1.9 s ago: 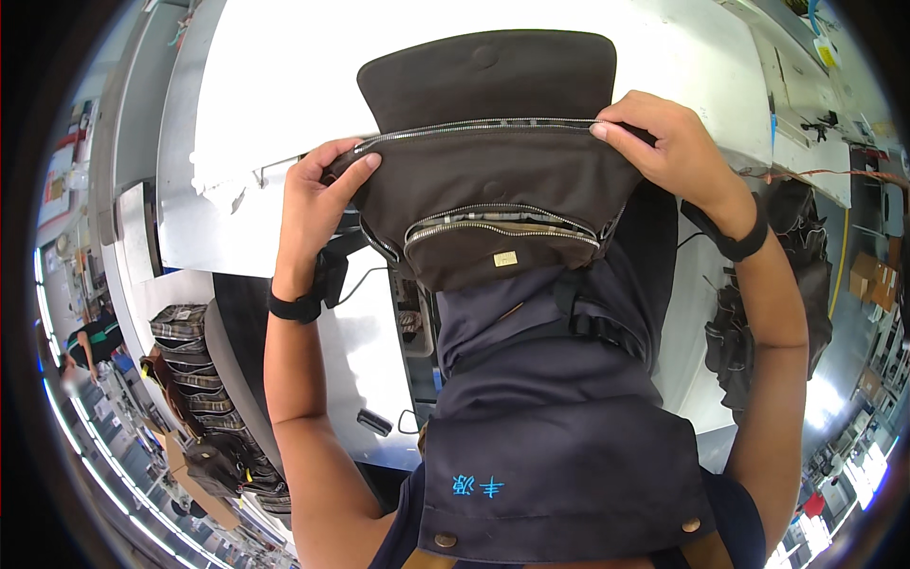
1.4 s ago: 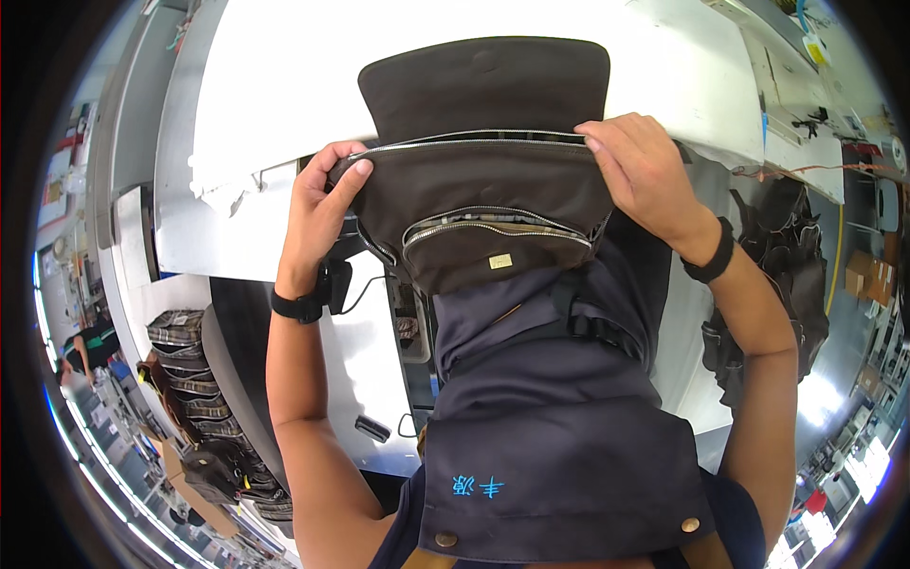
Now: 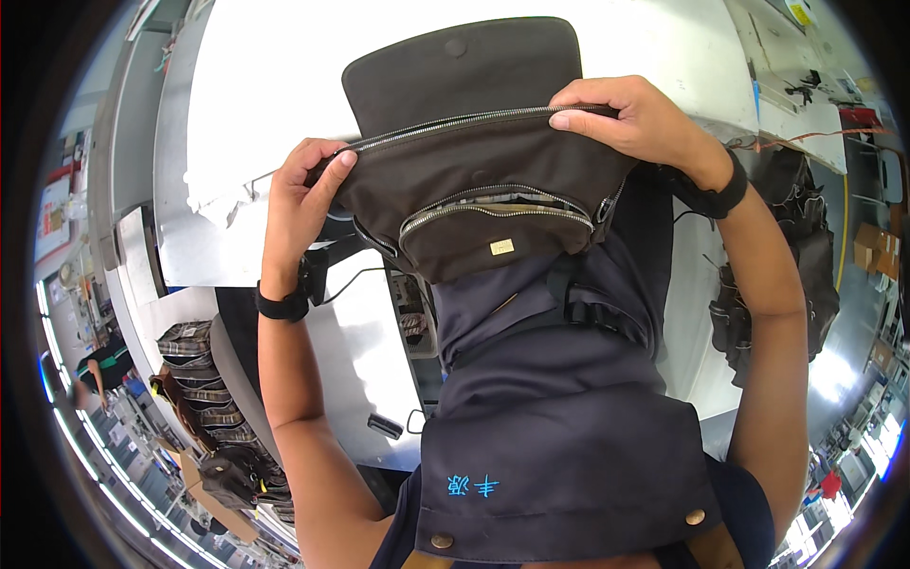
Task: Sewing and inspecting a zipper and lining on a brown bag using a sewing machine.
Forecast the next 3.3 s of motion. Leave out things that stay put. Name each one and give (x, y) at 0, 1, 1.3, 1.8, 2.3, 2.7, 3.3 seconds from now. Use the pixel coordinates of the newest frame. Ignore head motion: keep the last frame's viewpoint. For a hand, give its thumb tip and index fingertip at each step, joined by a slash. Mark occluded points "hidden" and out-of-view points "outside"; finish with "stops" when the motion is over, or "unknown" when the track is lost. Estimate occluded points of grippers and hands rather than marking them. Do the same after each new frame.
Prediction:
left hand: (352, 157)/(350, 148) (358, 152)/(362, 146) (362, 134)/(365, 131) (473, 203)/(480, 175) (479, 249)/(488, 233) (463, 239)/(469, 204) (430, 117)/(418, 104)
right hand: (564, 127)/(560, 118) (442, 60)/(439, 32) (450, 34)/(454, 24) (449, 32)/(455, 27) (446, 31)/(448, 27) (448, 33)/(453, 28) (476, 56)/(468, 44)

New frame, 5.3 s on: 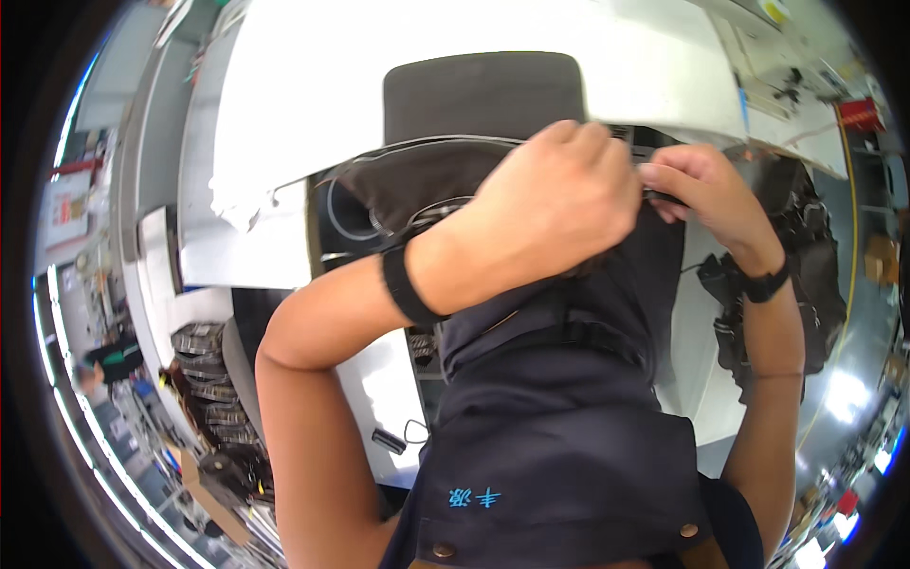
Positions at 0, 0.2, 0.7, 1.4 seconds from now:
brown waist bag with plaid lining: (469, 168) (465, 170) (516, 155) (499, 162)
left hand: (592, 197)/(595, 183) (592, 190)/(587, 186) (380, 127)/(381, 125) (402, 184)/(393, 175)
right hand: (642, 168)/(659, 202) (643, 157)/(663, 193) (664, 123)/(673, 147) (617, 70)/(622, 43)

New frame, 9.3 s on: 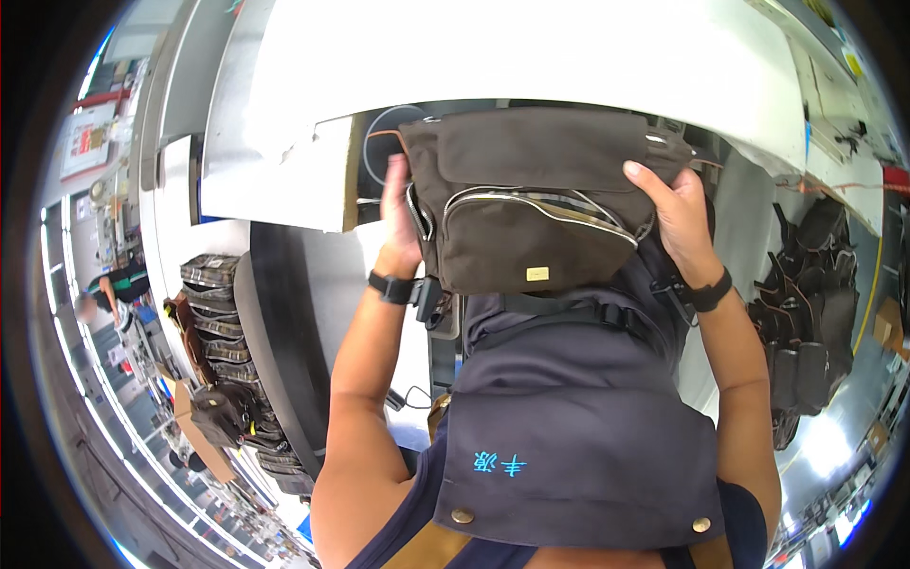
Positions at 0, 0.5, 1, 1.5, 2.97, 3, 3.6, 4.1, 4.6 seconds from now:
brown waist bag with plaid lining: (537, 195) (534, 164) (502, 88) hidden hidden hidden hidden hidden hidden
brown waist bag with plaid lining: hidden hidden hidden hidden (841, 349) (841, 349) (858, 349) hidden (464, 27)
left hand: (396, 165)/(449, 152) (405, 147)/(403, 104) (390, 54)/(399, 32) unknown
right hand: (632, 168)/(629, 148) (664, 122)/(655, 95) (695, 61)/(687, 66) (695, 79)/(695, 86) (825, 362)/(846, 360) (824, 371)/(844, 370) (869, 389)/(868, 389) unknown

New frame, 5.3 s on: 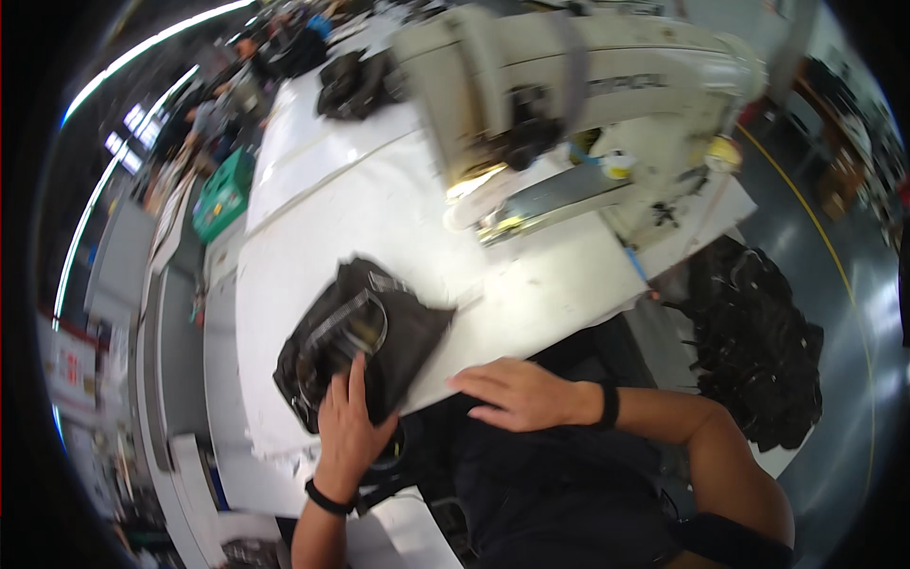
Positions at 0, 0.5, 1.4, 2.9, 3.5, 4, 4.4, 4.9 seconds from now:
brown waist bag with plaid lining: (358, 341) (375, 342) (382, 380) (472, 465) (478, 452) (484, 449) (487, 446) (493, 451)
left hand: (390, 417)/(359, 355) (363, 404)/(366, 385) (314, 466)/(292, 454) (397, 396)/(434, 383) (396, 398)/(415, 384) (396, 384)/(416, 385) (399, 391)/(414, 386) (398, 393)/(421, 395)
right hand: (479, 414)/(455, 383) (392, 405)/(379, 387) (446, 431)/(417, 427) (497, 438)/(485, 426) (492, 421)/(494, 410) (492, 417)/(496, 404) (497, 456)/(492, 436) (495, 462)/(477, 454)

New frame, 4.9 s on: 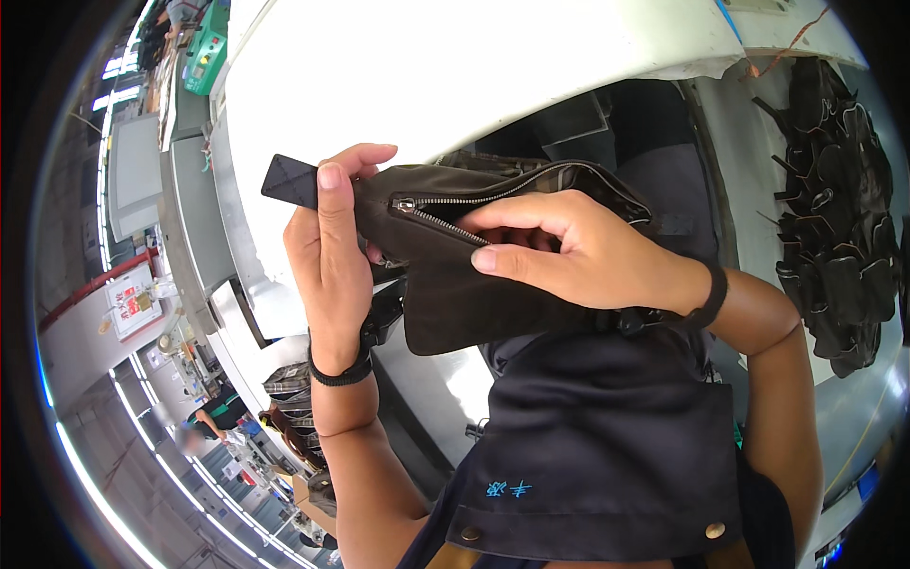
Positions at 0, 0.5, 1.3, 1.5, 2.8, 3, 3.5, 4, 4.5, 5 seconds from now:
brown waist bag with plaid lining: (495, 245) (487, 261) (421, 310) (227, 244) outside outside outside outside outside outside
left hand: (325, 162)/(384, 159) (357, 183)/(395, 176) (242, 279)/(253, 240) (92, 338)/(91, 287) outside outside outside (311, 17)/outside (319, 11)/outside outside
right hand: (492, 265)/(470, 248) (457, 213)/(422, 224) (279, 240)/(291, 266) (94, 264)/(120, 282) outside outside outside (420, 18)/outside (420, 17)/(431, 14) outside

